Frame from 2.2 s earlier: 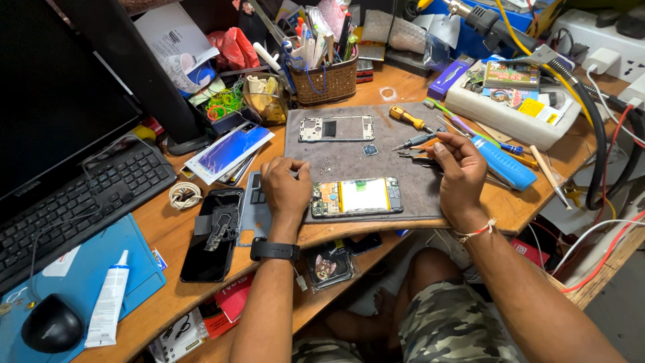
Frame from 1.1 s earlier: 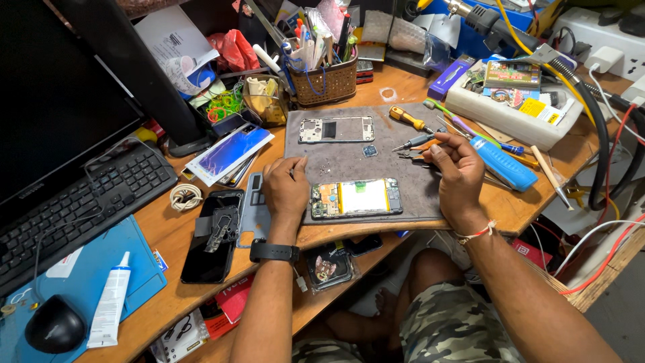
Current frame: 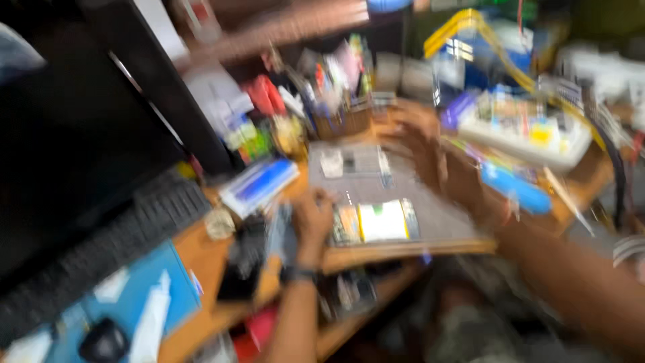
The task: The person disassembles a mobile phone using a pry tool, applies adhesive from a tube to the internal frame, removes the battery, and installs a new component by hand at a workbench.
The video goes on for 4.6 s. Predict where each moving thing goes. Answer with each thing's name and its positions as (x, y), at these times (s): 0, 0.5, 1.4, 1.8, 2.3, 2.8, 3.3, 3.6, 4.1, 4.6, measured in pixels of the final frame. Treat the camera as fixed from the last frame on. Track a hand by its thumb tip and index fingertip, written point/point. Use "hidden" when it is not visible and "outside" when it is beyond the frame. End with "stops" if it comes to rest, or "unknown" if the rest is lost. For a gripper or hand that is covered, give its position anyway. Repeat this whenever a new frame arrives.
white phone midframe with blue edge: (355, 163) (355, 163) (352, 174) (363, 188) (394, 309) outside outside (405, 361) (376, 346) (378, 341)
left hand: (334, 200)/(325, 201) (328, 208)/(323, 209) (300, 203)/(298, 189) (309, 193)/(297, 185) (363, 298)/(367, 263) (392, 327)/(393, 289) (395, 334)/(393, 297) (366, 325)/(370, 299) (339, 321)/(346, 297) (341, 317)/(348, 294)

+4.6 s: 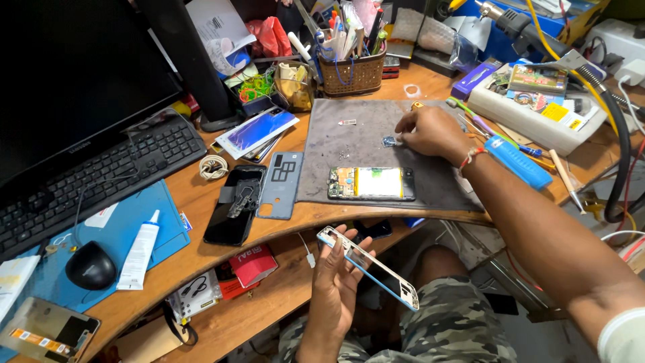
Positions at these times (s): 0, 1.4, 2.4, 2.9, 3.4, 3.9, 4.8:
white phone midframe with blue edge: (368, 267) (365, 272) (355, 277) stops
small square black camera cover: (389, 141) (389, 141) (337, 191) (333, 192) (339, 171) (336, 187) hidden
left hand: (334, 246)/(343, 229) (332, 254)/(339, 231) (322, 258)/(330, 238) (324, 259)/(332, 239) (320, 260)/(330, 240) stops
right hand: (403, 139)/(400, 135) (401, 133)/(405, 128) (338, 183)/(333, 179) (341, 200)/(335, 182) (351, 175)/(331, 164) (347, 188)/(340, 178) (336, 197)/(333, 187)

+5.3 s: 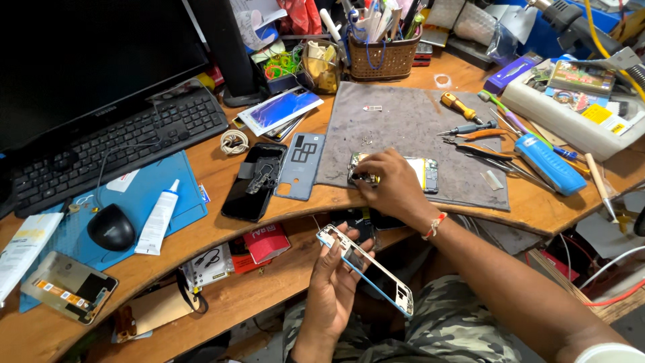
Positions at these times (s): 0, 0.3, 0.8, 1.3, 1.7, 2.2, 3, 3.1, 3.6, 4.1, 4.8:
right hand: (356, 183)/(356, 173) (359, 184)/(354, 178) (361, 180)/(355, 165) (358, 184)/(355, 173) (358, 185)/(356, 179) (375, 194)/(360, 173) (407, 144)/(400, 105) (426, 122)/(426, 83) (503, 75)/(504, 56) (403, 157)/(403, 147) (396, 178)/(400, 160)

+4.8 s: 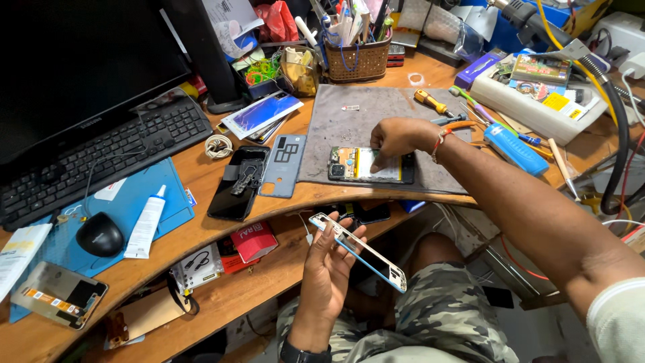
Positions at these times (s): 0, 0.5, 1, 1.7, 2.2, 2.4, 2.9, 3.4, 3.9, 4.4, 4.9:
white phone midframe with blue edge: (359, 252) (331, 199) (312, 165) (309, 168) (308, 170) (302, 170) (307, 176) (346, 227) (365, 237) (373, 237) (379, 235)
opened phone body with battery: (371, 165) (371, 165) (371, 167) (375, 163) (373, 167) (368, 179) (414, 203) (393, 212) (386, 225) (389, 231) (386, 236)
small square black camera cover: (337, 170) (336, 172) (337, 173) (341, 167) (341, 178) (334, 190) (371, 180) (362, 179) (357, 191) hidden hidden
left hand: (326, 229)/(336, 215) (297, 178)/(313, 172) (285, 135)/(308, 145) (284, 136)/(306, 150) (282, 137)/(306, 150) (280, 138)/(307, 150) (285, 139)/(309, 150) (327, 186)/(346, 190) (351, 200)/(364, 200) (363, 199)/(370, 204) (370, 201)/(370, 208)
right hand: (376, 172)/(380, 155) (366, 156)/(366, 150) (374, 162)/(366, 155) (380, 159)/(369, 152) (380, 162)/(366, 153) (374, 174)/(359, 165) (419, 193)/(406, 185) (403, 202)/(387, 193) (391, 223)/(379, 207) (390, 231)/(379, 211) (386, 234)/(370, 216)

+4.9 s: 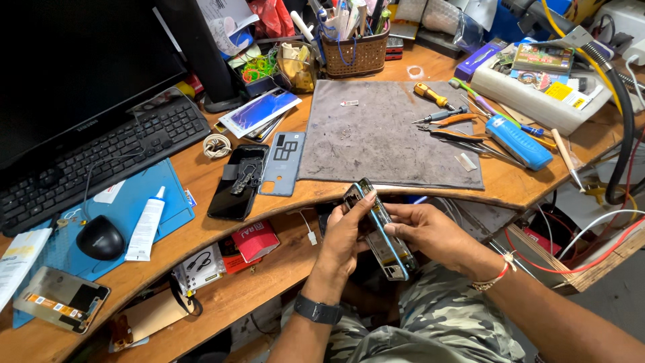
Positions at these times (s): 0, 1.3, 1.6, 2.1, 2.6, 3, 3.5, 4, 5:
white phone midframe with blue edge: (379, 230) (393, 279) (398, 303) (398, 307) (399, 309) (400, 307) stops
opened phone body with battery: (386, 230) (393, 281) (398, 305) (398, 309) (399, 311) (400, 310) (399, 310) (400, 307) (401, 305)
small square black camera cover: hidden (366, 243) (376, 262) (376, 266) (378, 267) (379, 265) (378, 266) (380, 263) (381, 260)
left hand: (369, 195)/(370, 202) (353, 238)/(366, 241) (365, 250)/(373, 255) (364, 256)/(373, 261) (365, 256)/(373, 262) (366, 257)/(375, 259) (367, 262)/(373, 265) (370, 266)/(379, 270) (370, 265)/(381, 264)
right hand: (386, 228)/(370, 210) (410, 267)/(391, 265) (420, 293)/(399, 287) (413, 266)/(399, 261) (404, 248)/(402, 263) (406, 249)/(401, 261) (407, 250)/(401, 260) (407, 249)/(404, 259) (409, 245)/(404, 256)

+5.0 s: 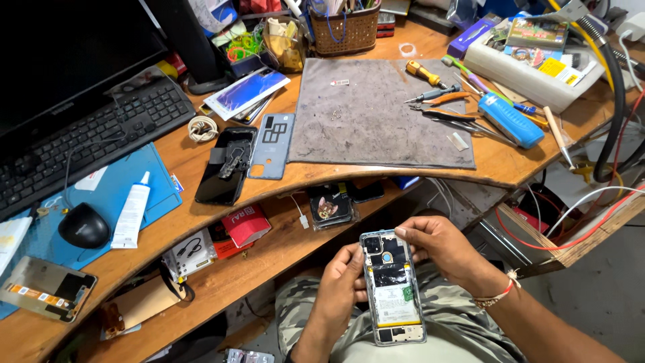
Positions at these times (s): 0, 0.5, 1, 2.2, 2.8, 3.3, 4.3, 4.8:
white phone midframe with blue edge: (392, 287) (364, 181) (358, 139) (370, 131) (372, 134) (375, 129) (346, 138) (326, 186)
opened phone body with battery: (392, 288) (364, 181) (357, 136) (364, 150) (366, 149) (367, 149) (357, 148) (357, 148)
left hand: (361, 250)/(372, 249) (337, 173)/(338, 167) (330, 146)/(329, 142) (324, 157)/(319, 145) (329, 155)/(321, 144) (327, 155)/(324, 153) (287, 137)/(306, 121) (248, 170)/(298, 136)
right hand: (400, 229)/(395, 240) (378, 183)/(383, 138) (384, 165)/(376, 113) (397, 157)/(392, 108) (396, 158)/(395, 109) (399, 156)/(399, 105) (387, 163)/(374, 128) (374, 181)/(347, 201)

